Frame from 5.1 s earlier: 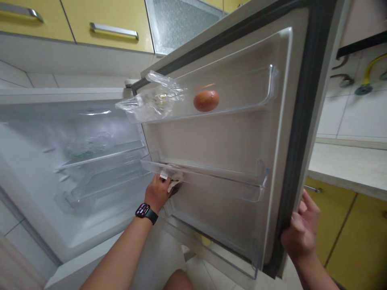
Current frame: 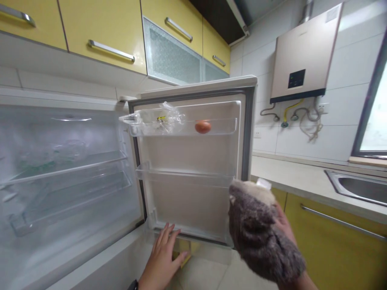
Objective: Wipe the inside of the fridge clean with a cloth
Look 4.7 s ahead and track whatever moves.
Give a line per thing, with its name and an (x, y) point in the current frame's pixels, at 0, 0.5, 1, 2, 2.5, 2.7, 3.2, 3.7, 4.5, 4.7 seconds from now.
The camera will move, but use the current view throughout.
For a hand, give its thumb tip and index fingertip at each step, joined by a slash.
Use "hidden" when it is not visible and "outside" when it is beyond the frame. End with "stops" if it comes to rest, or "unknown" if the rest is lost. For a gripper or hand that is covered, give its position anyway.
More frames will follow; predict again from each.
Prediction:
grey-brown cleaning cloth: hidden (249, 114) (244, 171) (259, 123) (267, 97) (267, 114) (258, 183) (253, 251) (247, 265) (246, 269)
white fridge door with clear shelves: (189, 165) (186, 166) (185, 166) (180, 166) (181, 167) (180, 167) stops
left hand: (182, 252)/(180, 232) (173, 251)/(178, 235) (173, 249)/(180, 235) (170, 250)/(174, 239) (170, 250)/(174, 239) (170, 249)/(175, 239) stops

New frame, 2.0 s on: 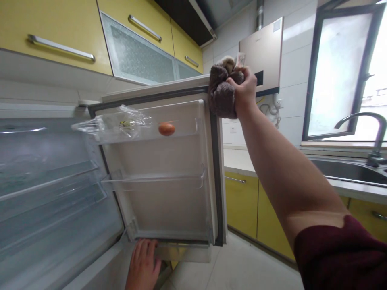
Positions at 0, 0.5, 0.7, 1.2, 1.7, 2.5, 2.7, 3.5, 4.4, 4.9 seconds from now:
grey-brown cleaning cloth: (222, 121) (226, 97) (227, 112) (228, 175) (230, 236) (227, 250) (226, 253) (225, 221) (218, 129) (216, 105)

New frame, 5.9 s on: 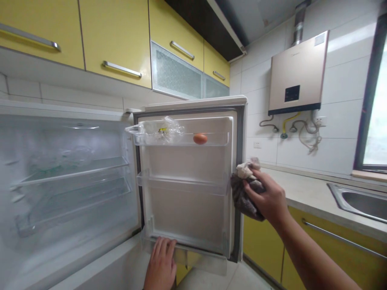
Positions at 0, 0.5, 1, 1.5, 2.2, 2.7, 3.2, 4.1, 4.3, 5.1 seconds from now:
grey-brown cleaning cloth: (246, 192) (206, 183) (178, 176) (156, 172) (162, 175) (194, 180) (211, 186) (216, 168) (195, 165) (154, 171)
white fridge door with clear shelves: (187, 177) (194, 179) (200, 178) (202, 174) (202, 174) (202, 174) (201, 173) (199, 174) stops
left hand: (167, 258)/(176, 241) (164, 267)/(174, 242) (167, 267)/(176, 240) (173, 260)/(177, 237) (174, 261)/(178, 235) (169, 264)/(177, 235) (167, 265)/(176, 237) (172, 262)/(179, 236) (171, 262)/(178, 237) (167, 264)/(174, 243)
right hand: (246, 182)/(246, 171) (187, 181)/(182, 182) (164, 173)/(158, 174) (142, 168)/(138, 168) (145, 180)/(147, 177) (180, 187)/(177, 179) (202, 185)/(194, 178) (206, 169)/(201, 168) (185, 167)/(183, 168) (141, 169)/(140, 166)

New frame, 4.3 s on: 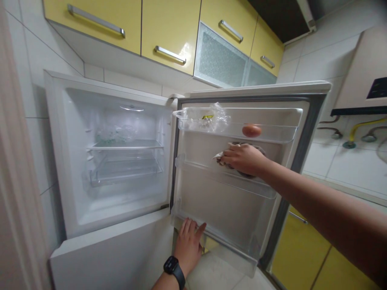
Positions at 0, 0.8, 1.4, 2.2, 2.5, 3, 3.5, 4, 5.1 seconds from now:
grey-brown cleaning cloth: (239, 160) (192, 159) (200, 165) (248, 173) (253, 158) (298, 160) (311, 121) (310, 153) (213, 128)
white fridge door with clear shelves: (233, 171) (235, 173) (235, 173) (230, 173) (228, 173) (225, 174) (221, 174) (220, 174) (231, 173)
left hand: (199, 245)/(206, 225) (195, 245)/(202, 229) (194, 246)/(201, 230) (195, 245)/(204, 227) (196, 246)/(204, 227) (189, 248)/(202, 225) (184, 247)/(199, 229) (185, 247)/(199, 230) (199, 246)/(205, 227)
right hand: (228, 160)/(224, 161) (181, 154)/(179, 151) (191, 167)/(186, 166) (246, 172)/(242, 172) (253, 157)/(247, 153) (305, 165)/(312, 164) (310, 119)/(314, 102) (305, 153)/(308, 139) (207, 134)/(206, 137)

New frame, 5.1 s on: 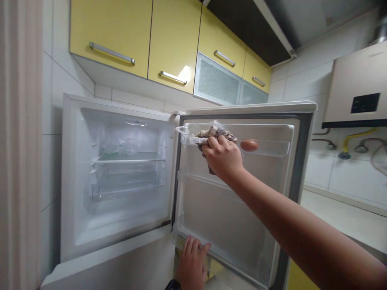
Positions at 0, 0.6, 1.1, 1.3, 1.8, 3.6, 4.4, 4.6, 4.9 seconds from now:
grey-brown cleaning cloth: (215, 143) (190, 153) (225, 160) (250, 167) (294, 178) (263, 136) (262, 137) (263, 134) (264, 124)
left hand: (204, 268)/(209, 246) (204, 269)/(208, 243) (202, 269)/(210, 242) (199, 269)/(208, 242) (198, 271)/(206, 243) (193, 270)/(209, 244) (196, 267)/(212, 243) stops
right hand: (209, 148)/(208, 152) (183, 159)/(182, 161) (219, 162)/(218, 163) (247, 168)/(246, 169) (301, 176)/(302, 172) (255, 132)/(253, 133) (254, 135)/(255, 132) (257, 128)/(259, 126) (256, 116)/(254, 116)

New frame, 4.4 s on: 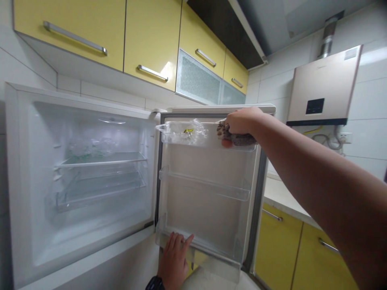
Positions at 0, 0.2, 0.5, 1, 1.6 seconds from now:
grey-brown cleaning cloth: (235, 135) (236, 132) (236, 123) (246, 134) (223, 134)
right hand: (228, 132)/(229, 130) (230, 126)/(233, 124) (229, 115)/(228, 115) (236, 135)/(230, 139) (228, 134)/(223, 130)

